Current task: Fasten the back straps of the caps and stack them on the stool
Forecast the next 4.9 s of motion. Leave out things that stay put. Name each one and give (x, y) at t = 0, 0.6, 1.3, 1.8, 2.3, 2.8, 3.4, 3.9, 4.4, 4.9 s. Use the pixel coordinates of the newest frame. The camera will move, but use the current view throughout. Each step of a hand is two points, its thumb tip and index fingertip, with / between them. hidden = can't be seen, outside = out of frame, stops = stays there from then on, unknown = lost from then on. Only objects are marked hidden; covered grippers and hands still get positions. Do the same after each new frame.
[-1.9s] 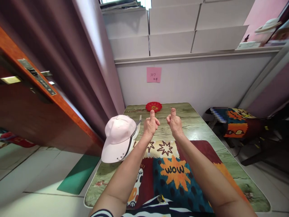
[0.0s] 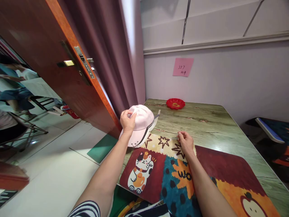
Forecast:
pink baseball cap: (141, 124) (142, 116) (188, 108) (188, 123) (184, 125) (180, 128) (182, 135) (183, 139) stops
left hand: (135, 114)/(132, 115) (135, 105)/(133, 108) (176, 119)/(175, 122) (178, 118)/(180, 112) (179, 134)/(177, 129) (173, 137)/(170, 136) (171, 128)/(175, 127) (180, 131)/(181, 127) (182, 132)/(184, 128) (177, 127)/(176, 123)
right hand: (179, 132)/(178, 134) (178, 129)/(177, 130) (201, 119)/(198, 117) (195, 133)/(198, 138) (194, 134)/(189, 132) (187, 130)/(189, 136) (188, 124)/(187, 129) (180, 131)/(180, 133) (183, 128)/(184, 130) (194, 119)/(190, 123)

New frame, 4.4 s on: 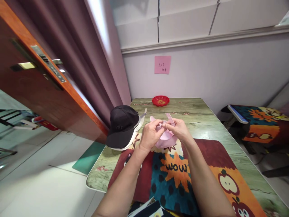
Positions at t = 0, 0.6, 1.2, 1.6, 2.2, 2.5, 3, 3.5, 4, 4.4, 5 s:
left hand: (164, 129)/(165, 125) (158, 124)/(158, 121) (162, 125)/(159, 120) (163, 126)/(160, 121) (162, 125)/(160, 120) (163, 128)/(162, 122) (164, 129)/(163, 122) (164, 128)/(163, 121) (165, 129)/(163, 122) (166, 129)/(165, 123) (161, 129)/(161, 122)
right hand: (162, 125)/(165, 126) (171, 114)/(169, 119) (165, 119)/(166, 125) (164, 119)/(167, 127) (162, 120)/(166, 128) (164, 122)/(166, 129) (165, 123)/(168, 129) (164, 123)/(165, 127) (164, 125)/(164, 127) (163, 124)/(165, 128) (158, 127)/(162, 123)

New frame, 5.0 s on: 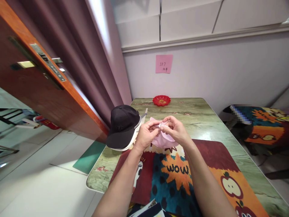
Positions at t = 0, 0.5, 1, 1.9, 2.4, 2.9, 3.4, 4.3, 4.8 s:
pink baseball cap: (163, 136) (163, 136) (162, 136) (162, 135) (162, 131) stops
left hand: (163, 129)/(163, 123) (158, 129)/(161, 122) (160, 125)/(158, 125) (161, 124)/(160, 122) (157, 122)/(157, 124) (162, 122)/(160, 125) (159, 122)/(160, 123) (164, 129)/(162, 124) (164, 129)/(163, 126)
right hand: (160, 127)/(163, 124) (159, 129)/(161, 123) (159, 128)/(160, 123) (161, 130)/(162, 126) (170, 125)/(171, 128) (163, 125)/(161, 124) (160, 126)/(162, 128) (165, 120)/(166, 124) (164, 123)/(167, 126)

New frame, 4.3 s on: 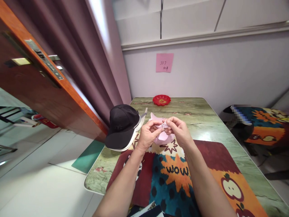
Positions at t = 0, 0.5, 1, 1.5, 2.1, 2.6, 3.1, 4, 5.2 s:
right hand: (165, 120)/(166, 124) (164, 123)/(167, 127) (164, 127)/(167, 129) (164, 125)/(167, 128) (165, 126)/(167, 129) (163, 125)/(167, 128) (164, 124)/(166, 127) (162, 123)/(164, 127) (164, 126)/(167, 127)

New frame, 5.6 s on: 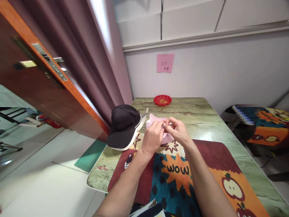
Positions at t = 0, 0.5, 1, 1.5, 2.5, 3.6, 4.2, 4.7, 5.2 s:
left hand: (162, 128)/(165, 126) (164, 129)/(167, 128) (166, 128)/(163, 125) (159, 129)/(155, 121) (160, 127)/(161, 127) (158, 126)/(158, 125) (161, 127)/(159, 126) (163, 126)/(161, 125) (164, 127)/(161, 126)
right hand: (164, 126)/(167, 128) (165, 128)/(168, 129) (162, 127)/(165, 129) (159, 129)/(159, 123) (161, 126)/(159, 124) (160, 128)/(158, 126) (161, 128)/(161, 125) stops

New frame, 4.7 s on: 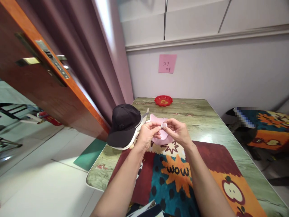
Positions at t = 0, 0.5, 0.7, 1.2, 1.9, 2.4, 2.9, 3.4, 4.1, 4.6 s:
left hand: (164, 127)/(162, 125) (165, 128)/(163, 127) (165, 128)/(163, 128) (164, 127)/(161, 129) (163, 129)/(161, 132) (161, 130)/(161, 131) (161, 129)/(162, 131) (162, 127)/(161, 130) (162, 125)/(160, 129) (154, 125)/(153, 128)

